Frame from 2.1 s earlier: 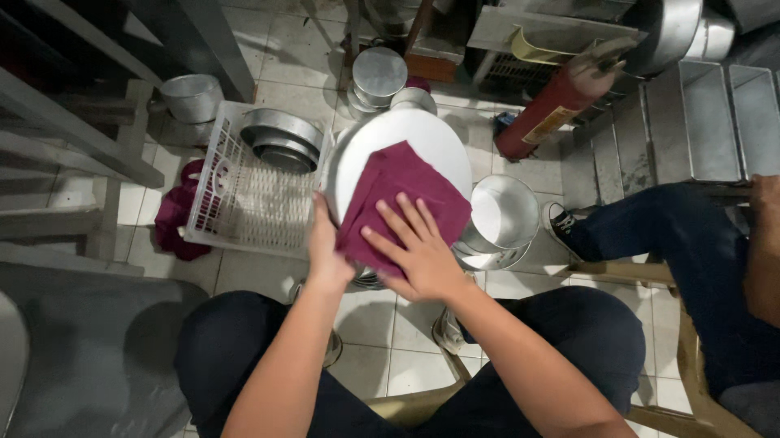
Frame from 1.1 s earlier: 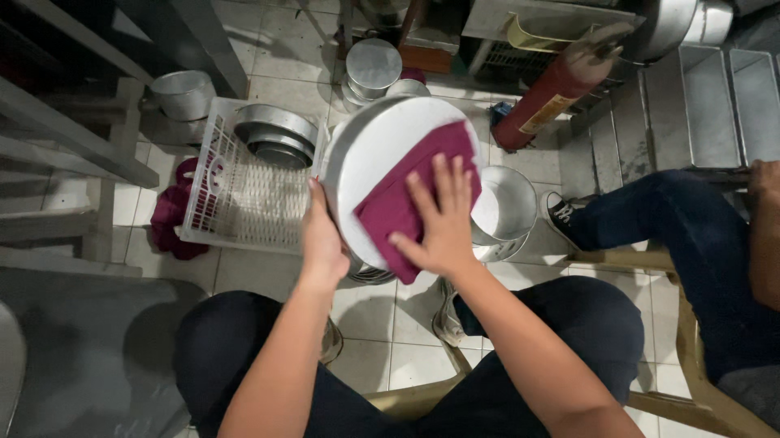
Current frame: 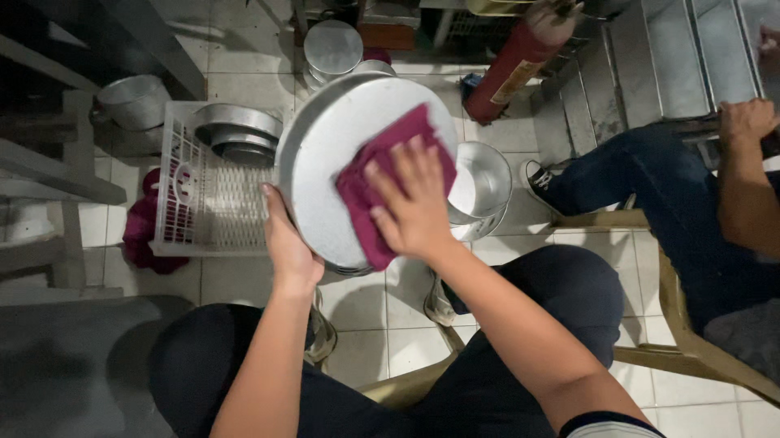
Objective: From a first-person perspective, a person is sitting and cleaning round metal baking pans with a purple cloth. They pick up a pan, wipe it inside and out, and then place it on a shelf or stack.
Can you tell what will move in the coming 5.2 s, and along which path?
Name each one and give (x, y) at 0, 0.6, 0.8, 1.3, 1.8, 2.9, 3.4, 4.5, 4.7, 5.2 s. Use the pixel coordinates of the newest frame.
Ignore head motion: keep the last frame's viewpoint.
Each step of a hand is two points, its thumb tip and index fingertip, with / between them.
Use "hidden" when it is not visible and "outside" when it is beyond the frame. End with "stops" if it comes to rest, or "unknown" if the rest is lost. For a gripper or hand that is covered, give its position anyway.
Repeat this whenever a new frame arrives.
large round metal baking pan: (363, 170) (357, 169) (389, 201) (372, 185) (359, 158) (342, 153) (327, 136) (338, 158) (346, 163) (363, 174)
purple cloth: (392, 180) (399, 169) (431, 173) (443, 153) (449, 213) (392, 212) (380, 184) (443, 143) (426, 134) (350, 182)
left hand: (269, 185)/(312, 181) (258, 184)/(295, 171) (322, 208)/(333, 230) (270, 205)/(311, 224) (264, 216)/(291, 185) (301, 188)/(267, 174) (323, 206)/(244, 179) (312, 200)/(259, 182) (326, 207)/(273, 176) (312, 211)/(280, 173)
right hand: (374, 214)/(368, 173) (378, 210)/(400, 147) (412, 203)/(422, 149) (464, 137)/(449, 142) (447, 172)/(421, 171) (389, 213)/(407, 217) (362, 230)/(381, 223) (485, 120)/(450, 125) (415, 149)/(416, 161) (349, 264)/(338, 244)

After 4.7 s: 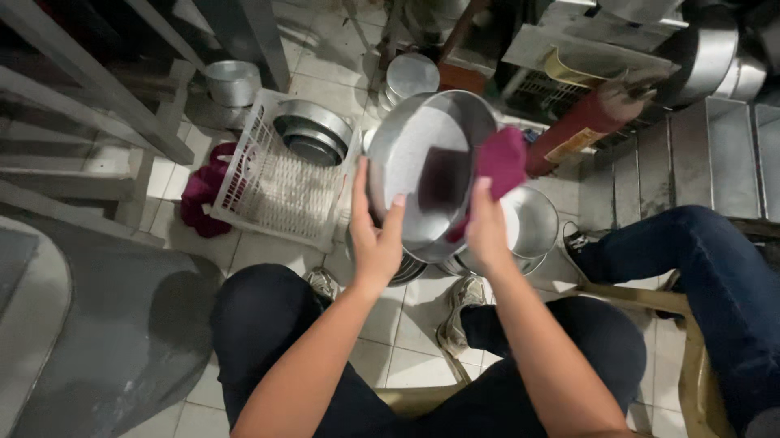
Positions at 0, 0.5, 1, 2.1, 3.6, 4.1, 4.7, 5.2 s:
large round metal baking pan: (429, 174) (442, 187) (468, 221) (468, 235) (430, 195) (409, 155) (602, 190) (660, 194)
purple cloth: (497, 168) (420, 192) (450, 193) (455, 198) (461, 183) (424, 240) (624, 267) (642, 267)
left hand: (401, 207)/(364, 169) (390, 207)/(370, 169) (419, 221)/(407, 179) (421, 219)/(412, 183) (377, 186)/(365, 150) (357, 180)/(334, 141) (509, 163)/(487, 121) (454, 249)/(437, 229)
right hand: (488, 178)/(479, 190) (400, 264)/(394, 245) (410, 248)/(423, 203) (418, 235)/(428, 206) (442, 234)/(452, 201) (422, 247)/(417, 246) (666, 212)/(670, 197) (732, 223)/(757, 215)

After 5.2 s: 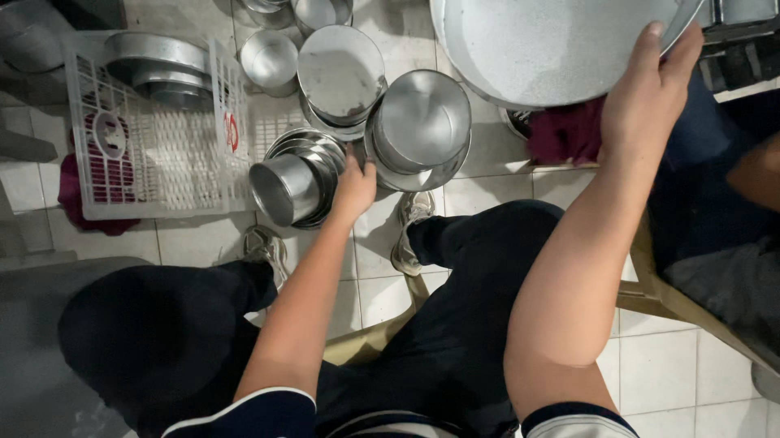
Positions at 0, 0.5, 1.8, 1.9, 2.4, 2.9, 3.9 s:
large round metal baking pan: (561, 30) (577, 46) (419, 135) (419, 138) (415, 135) (411, 143) (411, 143)
purple cloth: (565, 134) (573, 132) (488, 163) (486, 165) (484, 159) (487, 159) (442, 59)
stack of round metal pans: (420, 128) (405, 120) (407, 91) (415, 92) (415, 109) (419, 120) (324, 132)
left hand: (370, 169)/(349, 150) (355, 166)/(362, 169) (358, 143)/(352, 129) (364, 144)/(358, 132) (371, 160)/(360, 153) (381, 169)/(375, 167) (214, 117)/(220, 113)
right hand: (662, 44)/(696, 21) (673, 45)/(700, 22) (462, 120)/(472, 115) (462, 121)/(472, 117) (472, 127)/(476, 124) (482, 120)/(483, 122) (470, 51)/(485, 61)

